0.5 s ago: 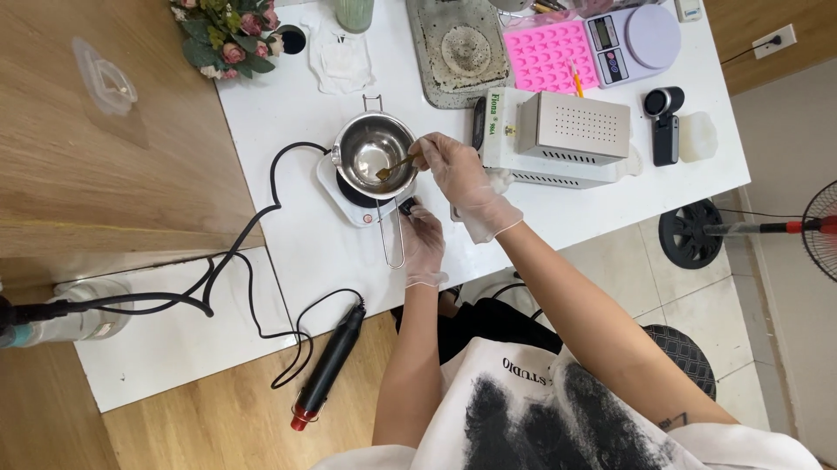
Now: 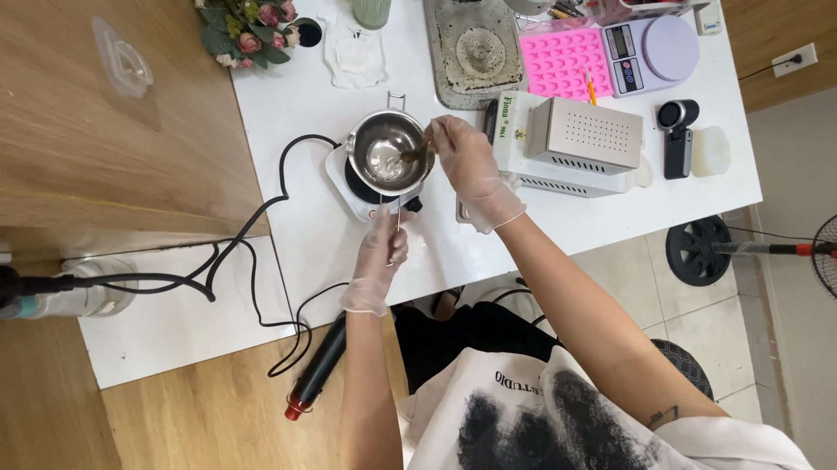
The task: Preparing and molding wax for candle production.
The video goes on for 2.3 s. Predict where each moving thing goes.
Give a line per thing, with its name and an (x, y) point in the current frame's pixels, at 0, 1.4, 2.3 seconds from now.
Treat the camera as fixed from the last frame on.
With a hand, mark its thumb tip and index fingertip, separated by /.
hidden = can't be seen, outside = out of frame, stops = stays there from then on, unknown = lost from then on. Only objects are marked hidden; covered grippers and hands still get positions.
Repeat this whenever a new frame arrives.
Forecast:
stainless steel melting pot with wire handle: (390, 153) (459, 229) (471, 218)
long gold spoon: (418, 151) (505, 233) (508, 230)
left hand: (376, 209)/(412, 220) (477, 299)/(471, 300) (491, 289)/(481, 281)
right hand: (427, 132)/(422, 138) (547, 246)/(536, 245) (554, 227)/(539, 232)

